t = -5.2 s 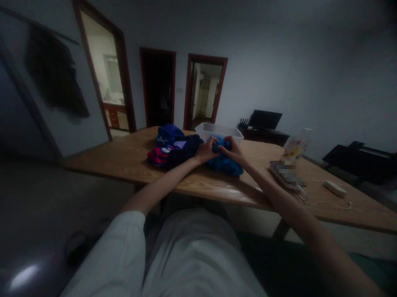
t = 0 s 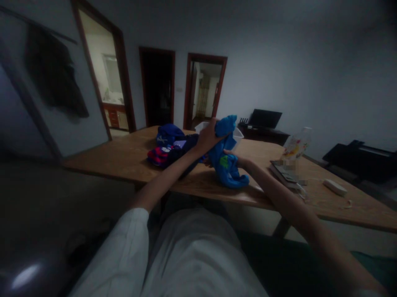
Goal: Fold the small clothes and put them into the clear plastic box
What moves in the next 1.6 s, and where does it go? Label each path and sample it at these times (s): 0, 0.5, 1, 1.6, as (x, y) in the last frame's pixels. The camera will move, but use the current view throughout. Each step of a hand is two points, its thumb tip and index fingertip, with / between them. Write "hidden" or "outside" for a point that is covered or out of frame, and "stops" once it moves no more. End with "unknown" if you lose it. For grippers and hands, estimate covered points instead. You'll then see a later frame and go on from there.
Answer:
bright blue small garment: (225, 157) (206, 151) (208, 160) (209, 163)
left hand: (228, 133)/(221, 123) (193, 126)/(193, 118) (214, 143)/(213, 132) (217, 149)/(216, 138)
right hand: (239, 153)/(228, 154) (219, 158)/(214, 156) unknown

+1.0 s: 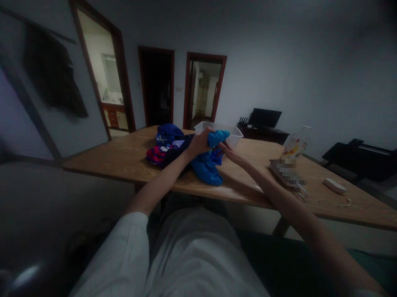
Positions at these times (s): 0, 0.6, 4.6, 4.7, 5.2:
bright blue small garment: (208, 160) (209, 163) (219, 169) (221, 168) (227, 163)
left hand: (214, 143)/(213, 133) (217, 149)/(216, 138) (222, 156)/(220, 145) (222, 156)/(221, 144) (221, 145)/(218, 145)

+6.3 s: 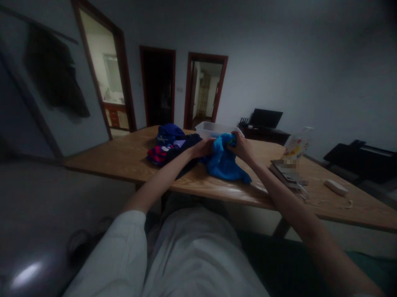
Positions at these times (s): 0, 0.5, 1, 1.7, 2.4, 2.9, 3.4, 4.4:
left hand: (217, 138)/(218, 143) (223, 145)/(219, 146) (223, 152)/(219, 141) (223, 146)/(218, 145) (216, 139)/(216, 140) (221, 148)/(220, 145) (222, 152)/(220, 141) (214, 150)/(218, 141)
right hand: (228, 144)/(232, 134) (226, 148)/(226, 136) (223, 151)/(224, 142) (219, 152)/(222, 141) (223, 153)/(222, 143) (226, 154)/(221, 141) (223, 149)/(223, 141) (227, 141)/(221, 139)

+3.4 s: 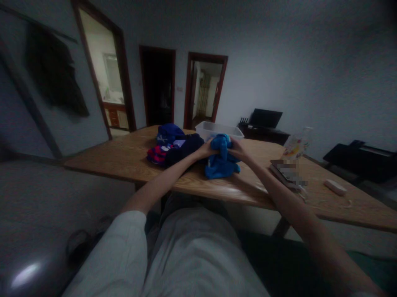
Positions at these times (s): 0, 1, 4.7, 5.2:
left hand: (221, 152)/(220, 141) (214, 150)/(217, 141) unknown
right hand: (223, 149)/(223, 141) (227, 141)/(221, 139) (225, 142)/(223, 140) (223, 145)/(223, 139)

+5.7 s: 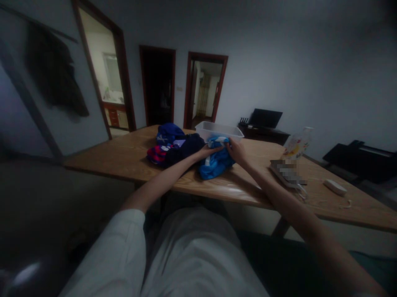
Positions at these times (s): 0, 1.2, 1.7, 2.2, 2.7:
left hand: (225, 148)/(223, 143) (221, 146)/(221, 143) (221, 149)/(219, 144) (222, 155)/(224, 148) (221, 160)/(226, 144)
right hand: (225, 143)/(225, 144) (229, 141)/(227, 144) (226, 142)/(225, 145) (228, 137)/(220, 142) (281, 187)/(262, 165)

